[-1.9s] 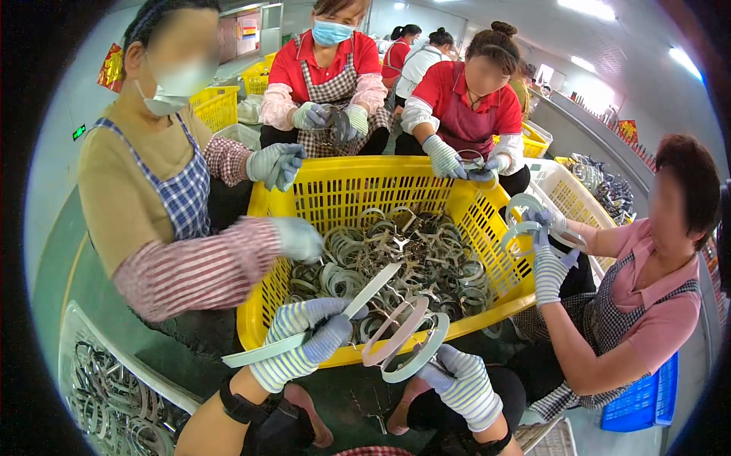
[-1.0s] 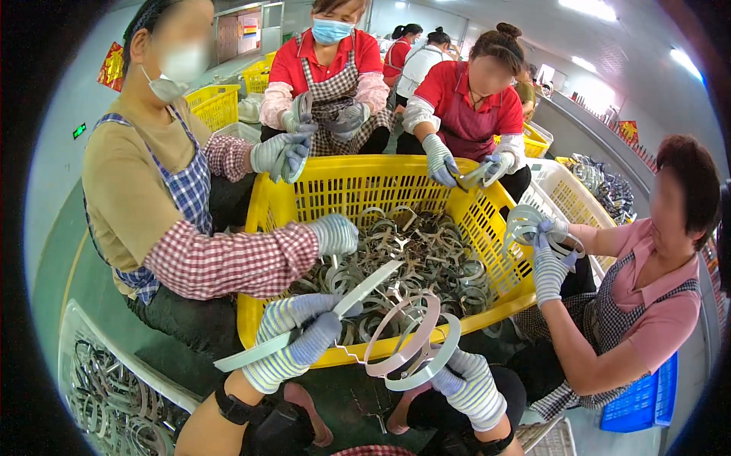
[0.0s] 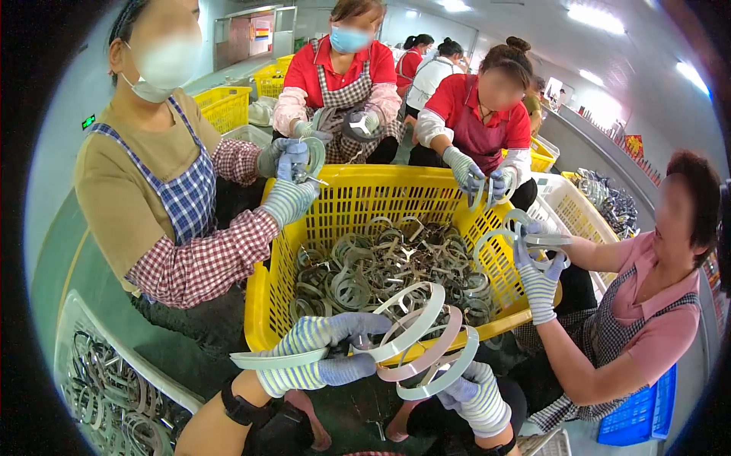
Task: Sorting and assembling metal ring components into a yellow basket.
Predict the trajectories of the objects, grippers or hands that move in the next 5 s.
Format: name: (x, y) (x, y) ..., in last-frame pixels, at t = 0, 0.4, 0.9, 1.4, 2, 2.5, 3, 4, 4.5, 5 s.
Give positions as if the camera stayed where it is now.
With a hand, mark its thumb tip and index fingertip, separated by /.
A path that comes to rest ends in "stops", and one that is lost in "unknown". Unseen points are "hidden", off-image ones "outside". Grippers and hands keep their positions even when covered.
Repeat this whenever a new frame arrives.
wire hanger with pink and green rings: (429, 353) (435, 354) (432, 354) (437, 341) (422, 334) hidden hidden hidden hidden hidden
pale green ring: (402, 321) (404, 321) (402, 323) (410, 305) (425, 288) hidden hidden hidden hidden hidden
pale green ring: (278, 358) (276, 363) (276, 357) (275, 363) (341, 397) hidden hidden (378, 264) (386, 301) (418, 251)
left hand: (374, 368)/(381, 325) (368, 359)/(380, 339) (374, 375)/(385, 354) (374, 355)/(380, 319) (424, 397)/(428, 365) (105, 426)/(100, 410) (113, 324)/(100, 322) (426, 283)/(430, 281) (406, 319)/(413, 317) (462, 272)/(460, 281)
right hand: (446, 375)/(437, 374) (453, 375)/(440, 371) (451, 376)/(434, 374) (448, 366)/(439, 366) (421, 383)/(415, 361) (501, 357)/(463, 339) (507, 359)/(476, 342) (537, 276)/(520, 276) (521, 278)/(501, 278) (498, 277)/(467, 281)

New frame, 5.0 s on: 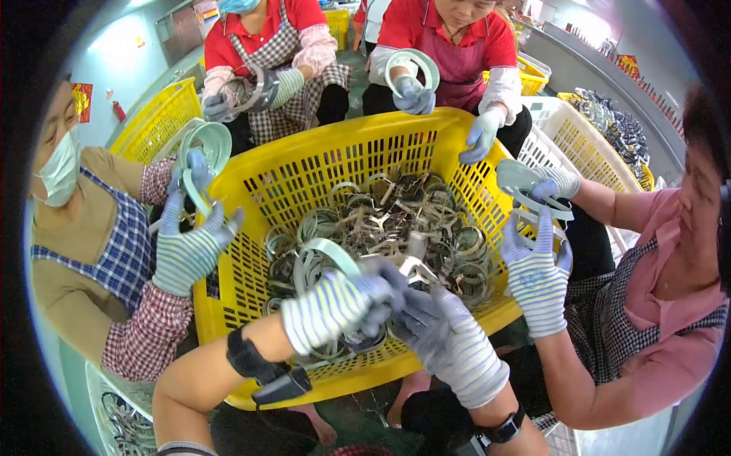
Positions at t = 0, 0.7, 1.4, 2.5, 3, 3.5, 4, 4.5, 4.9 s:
pale green ring: (329, 268) (379, 288) (335, 281) (384, 297) hidden hidden hidden hidden hidden
three-pronged metal wire hanger: (413, 262) (447, 308) (418, 364) (433, 344) (402, 347) (395, 355) (429, 372) (437, 382) (400, 384)
bunch of pale green rings: hidden hidden hidden (369, 283) (328, 288) (329, 347) (305, 354) (281, 346) (307, 356)
left hand: (393, 287)/(395, 294) (383, 311)/(381, 308) (361, 307)/(361, 302) (381, 294)/(381, 281) (333, 329)/(336, 303) (331, 375)/(342, 353) (298, 366)/(318, 359) (294, 363)/(310, 358) (340, 384)/(339, 365)
right hand: (449, 287)/(410, 289) (454, 284)/(418, 317) (515, 262)/(485, 256) (429, 350)/(391, 386) (388, 345)/(360, 336) (375, 353)/(362, 357) (381, 380)/(379, 353) (386, 373)/(391, 355) (357, 393)/(360, 365)

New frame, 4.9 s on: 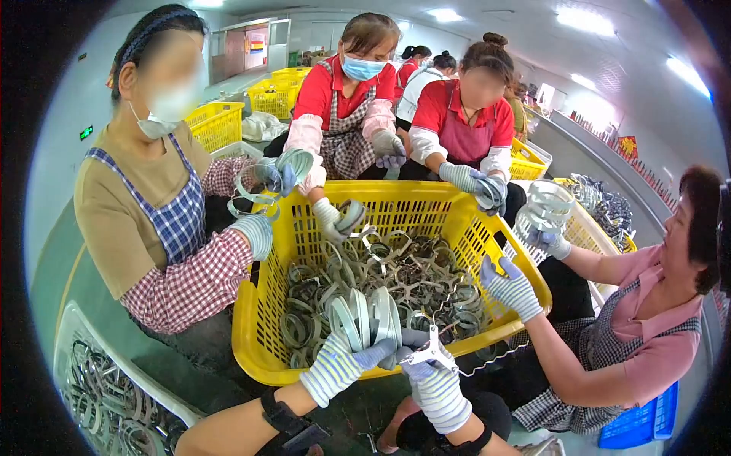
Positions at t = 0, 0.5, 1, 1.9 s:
three-pronged metal wire hanger: (433, 351) (422, 345) (444, 342) (433, 350)
bunch of pale green rings: (364, 321) (359, 326) (365, 331) (348, 324)
left hand: (388, 345)/(387, 332) (392, 367)/(383, 348) (373, 353)/(382, 365) (355, 322)/(365, 324)
right hand: (399, 357)/(400, 338) (393, 351)/(391, 345) (434, 332)/(430, 330) (405, 355)/(399, 345)

